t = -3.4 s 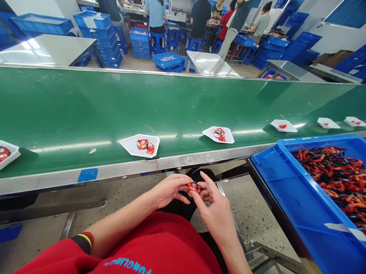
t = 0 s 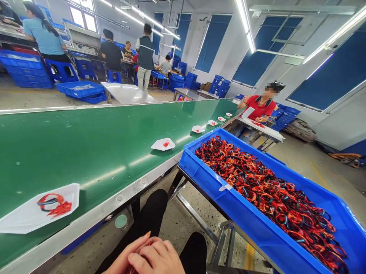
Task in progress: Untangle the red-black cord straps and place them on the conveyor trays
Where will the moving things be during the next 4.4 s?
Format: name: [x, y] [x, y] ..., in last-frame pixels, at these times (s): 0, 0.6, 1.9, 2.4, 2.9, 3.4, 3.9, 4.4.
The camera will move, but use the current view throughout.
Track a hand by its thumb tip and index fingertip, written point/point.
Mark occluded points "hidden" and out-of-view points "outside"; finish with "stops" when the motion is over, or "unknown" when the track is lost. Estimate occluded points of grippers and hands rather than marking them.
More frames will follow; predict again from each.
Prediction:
bunch of red-black cord straps: [143, 257] outside outside outside [123, 273] [123, 269] [122, 272] [121, 272]
red-black cord strap: hidden hidden [150, 193] [142, 185] [135, 185] [145, 182] [108, 188] [102, 192]
right hand: outside/[130, 256] outside/[141, 269] [159, 200]/[171, 175] [152, 190]/[164, 167] [144, 192]/[159, 168] [158, 179]/[153, 180] [124, 192]/[136, 167] [122, 195]/[129, 169]

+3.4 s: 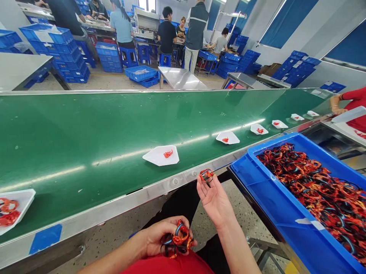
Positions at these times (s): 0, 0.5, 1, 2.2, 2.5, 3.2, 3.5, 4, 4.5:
red-black cord strap: [206, 176] [184, 174] [179, 175] outside stops
red-black cord strap: hidden hidden hidden hidden hidden [208, 215] [209, 215] [207, 213] [179, 174]
left hand: [182, 237]/[187, 229] [179, 236]/[186, 228] [177, 236]/[185, 229] [186, 235]/[191, 229] [186, 231]/[193, 226] [187, 223]/[194, 228] [187, 223]/[194, 230] [187, 223]/[193, 229] [182, 224]/[190, 229]
right hand: [214, 175]/[206, 174] [185, 178]/[198, 158] [182, 179]/[191, 158] [189, 247]/[186, 221] [188, 240]/[185, 220] [215, 216]/[210, 215] [214, 214]/[210, 212] [212, 212]/[208, 211] [185, 172]/[182, 173]

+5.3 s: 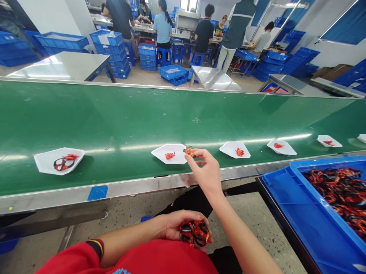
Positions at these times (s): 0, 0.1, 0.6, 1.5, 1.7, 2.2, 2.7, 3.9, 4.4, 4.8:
red-black cord strap: [190, 153] [143, 161] stops
red-black cord strap: hidden hidden hidden [226, 219] [228, 217] [224, 210] [204, 155] [95, 177] stops
red-black cord strap: hidden hidden hidden hidden hidden hidden hidden [217, 227] [225, 223] [226, 216]
right hand: [186, 157]/[190, 157] [183, 160]/[187, 154] [209, 247]/[203, 225] [228, 222]/[225, 218] [227, 220]/[225, 217] [223, 214]/[222, 212] [204, 158]/[201, 155] [222, 232]/[220, 228] [228, 224]/[224, 218] [228, 216]/[223, 210]

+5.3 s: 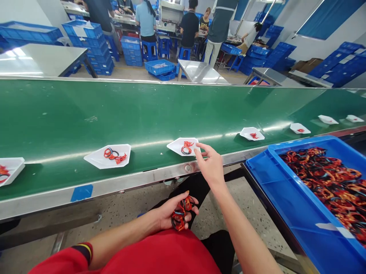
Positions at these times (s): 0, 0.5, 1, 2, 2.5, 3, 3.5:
bunch of red-black cord straps: [182, 213] [185, 215] [182, 219] [186, 206] [188, 199] [188, 199] [188, 207]
red-black cord strap: hidden hidden [227, 204] [228, 170] [215, 141] stops
left hand: [188, 190]/[197, 202] [191, 190]/[201, 206] [190, 190]/[198, 207] [188, 193]/[189, 199] [188, 189]/[193, 191] [188, 188]/[192, 192] [197, 199]/[198, 200]
right hand: [199, 150]/[196, 145] [197, 207]/[194, 197] [216, 203]/[212, 198] [223, 167]/[221, 164] [218, 167]/[216, 162] [199, 203]/[198, 192] [208, 200]/[204, 194]

